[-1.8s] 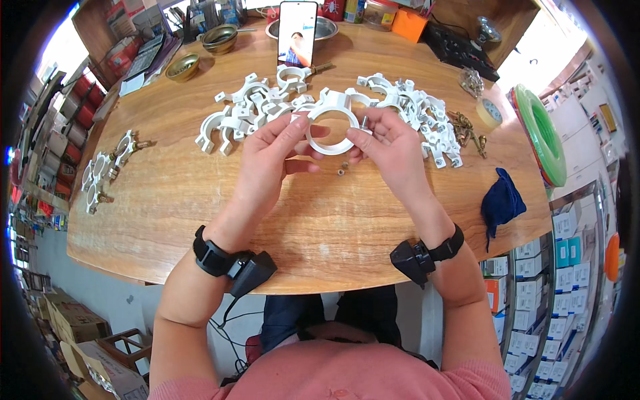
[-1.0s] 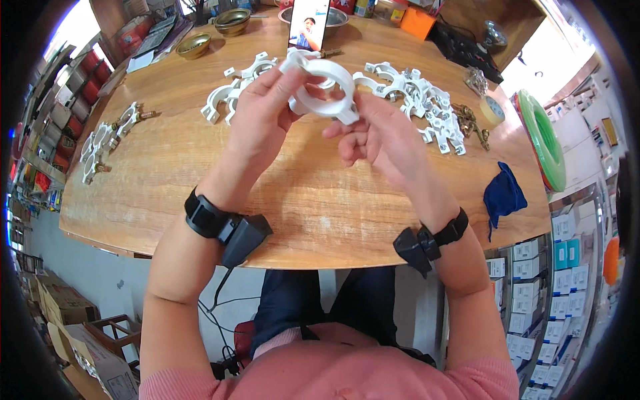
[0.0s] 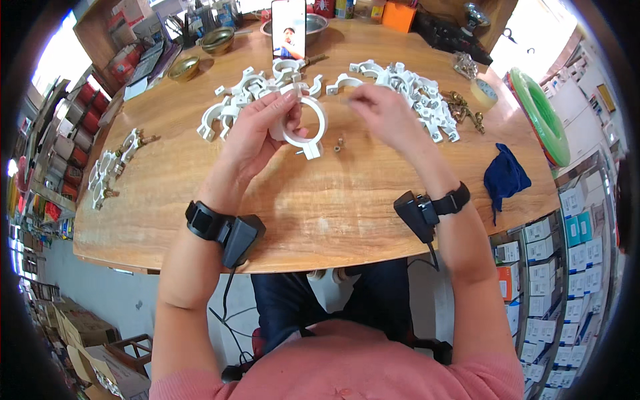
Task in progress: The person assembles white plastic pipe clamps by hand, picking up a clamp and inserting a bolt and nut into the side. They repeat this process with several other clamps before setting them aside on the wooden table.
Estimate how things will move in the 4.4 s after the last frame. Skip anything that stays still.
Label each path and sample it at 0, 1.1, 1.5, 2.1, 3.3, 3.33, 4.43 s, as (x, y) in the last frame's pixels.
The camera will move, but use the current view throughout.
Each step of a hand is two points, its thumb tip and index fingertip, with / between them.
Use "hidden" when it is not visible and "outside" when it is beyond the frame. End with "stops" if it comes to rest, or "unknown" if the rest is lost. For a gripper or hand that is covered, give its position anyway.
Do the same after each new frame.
white plastic ring pipe clamp: (301, 121) (317, 108) (332, 126) (297, 127) (309, 161) stops
small silver screw: (350, 101) hidden hidden (300, 91) (328, 134) stops
small silver nut: (341, 141) (341, 141) (340, 140) (340, 140) hidden hidden (332, 131)
left hand: (288, 92)/(304, 100) (327, 116)/(321, 98) (323, 106)/(332, 102) (288, 90)/(299, 91) (315, 123)/(335, 128) stops
right hand: (353, 105)/(351, 98) (325, 111)/(328, 99) (340, 100)/(332, 97) (347, 135)/(342, 124) (338, 136)/(330, 124) (338, 136)/(330, 124) (339, 137)/(339, 129)

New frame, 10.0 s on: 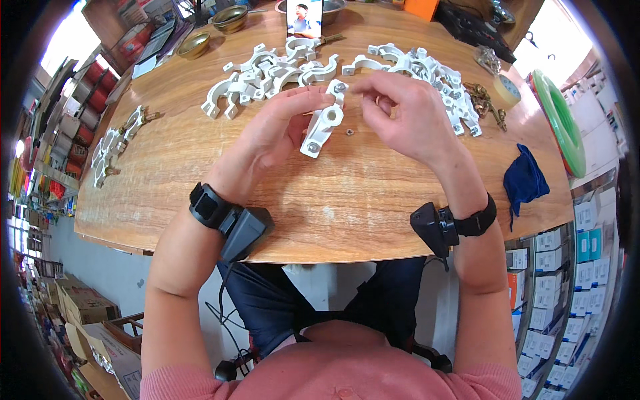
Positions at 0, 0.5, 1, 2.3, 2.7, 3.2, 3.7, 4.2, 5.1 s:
white plastic ring pipe clamp: (324, 119) (326, 120) (323, 121) (326, 113) (322, 118) (325, 119) (332, 112) (331, 112) (309, 103)
small silver screw: (340, 88) (342, 89) (341, 91) (345, 90) (343, 96) (344, 96) (357, 88) hidden hidden
small silver nut: (340, 88) (341, 89) (340, 91) (343, 91) (339, 95) (341, 96) (354, 88) hidden hidden
left hand: (323, 96)/(335, 96) (327, 98)/(338, 99) (332, 102)/(340, 98) (340, 107)/(335, 92) (339, 109)/(335, 94) (338, 110)/(340, 98) (332, 96)/(337, 82) (332, 95)/(332, 82) (293, 70)/(314, 75)
right hand: (366, 102)/(359, 91) (368, 102)/(355, 91) (367, 99)/(352, 88) (376, 99)/(358, 92) (372, 100)/(354, 91) (360, 104)/(350, 90) (358, 95)/(361, 84) (356, 84)/(354, 89) (499, 117)/(505, 119)

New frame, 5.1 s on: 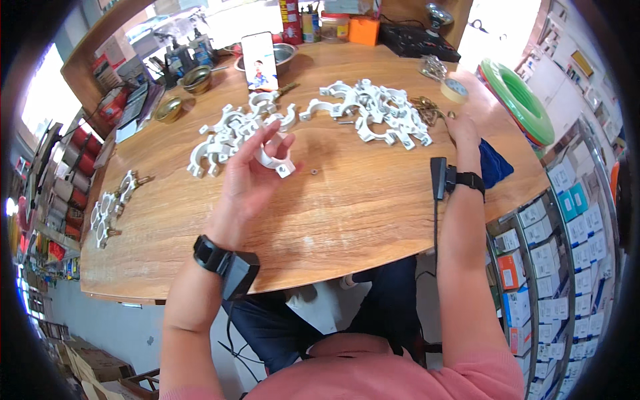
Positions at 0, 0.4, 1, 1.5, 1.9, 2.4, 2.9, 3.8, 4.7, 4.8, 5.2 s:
white plastic ring pipe clamp: (274, 155) (265, 150) (261, 148) (260, 147) (263, 146) (269, 153) (279, 159) (257, 150) stops
brass expansion bolt: (446, 117) (451, 92) (299, 130) (298, 128) (302, 131) (331, 96) (304, 126) (309, 133) (300, 129) stops
left hand: (256, 130)/(273, 130) (258, 131)/(278, 124) (269, 129)/(284, 127) (269, 133)/(281, 128) (271, 135)/(284, 132) (241, 127)/(255, 164) (277, 130)/(291, 131) (256, 133)/(278, 124) (252, 127)/(274, 122) stops
right hand: (450, 118)/(456, 118) (449, 99)/(456, 98) (318, 140)/(314, 119) (315, 136)/(315, 118) (311, 142)/(310, 124) (332, 101)/(315, 102) (302, 131)/(303, 133) (317, 133)/(315, 127) (326, 109)/(320, 114) (329, 110)/(324, 114) (329, 112)/(326, 117)

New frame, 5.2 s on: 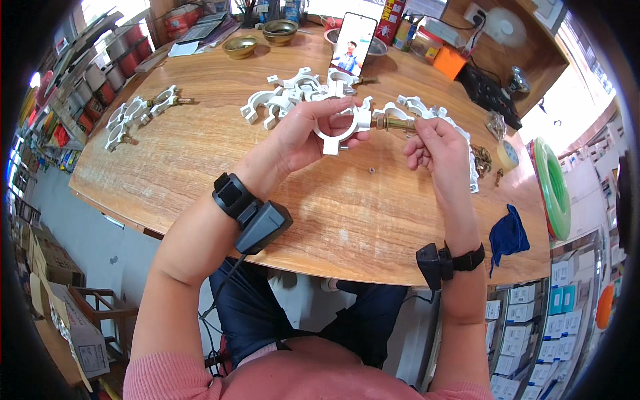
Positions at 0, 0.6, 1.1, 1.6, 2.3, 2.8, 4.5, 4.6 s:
right hand: (420, 124)/(412, 127) (422, 125)/(412, 122) (417, 123)/(410, 127) (419, 121)/(411, 128) (418, 123)/(409, 128) (414, 122)/(408, 130) (407, 127)/(401, 129) (408, 127)/(402, 131)

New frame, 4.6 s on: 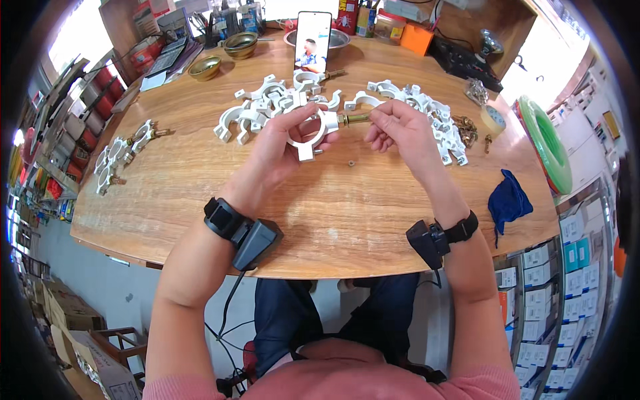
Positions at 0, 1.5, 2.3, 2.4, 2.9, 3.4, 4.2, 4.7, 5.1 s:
white plastic ring pipe clamp: (305, 127) (97, 169) (104, 182) stops
brass expansion bolt: (356, 119) (107, 180) (119, 184) stops
white plastic half clamp: hidden hidden (419, 143) (419, 143) (410, 135) (410, 102) (388, 90) (328, 101) (303, 99)
left hand: (307, 104)/(326, 108) (90, 160)/(99, 163) (101, 103)/(106, 102) (141, 70)/(150, 66) (286, 88)/(300, 85) (328, 154)/(317, 128) (357, 95)/(347, 83) (312, 100)/(322, 84) (283, 91)/(301, 86)
right hand: (374, 112)/(370, 118) (376, 124)/(362, 122) (471, 78)/(454, 81) (445, 81)/(431, 90) (415, 131)/(415, 130) (413, 122)/(411, 117) (385, 105)/(383, 99) (375, 116)/(372, 110) (392, 102)/(392, 101)

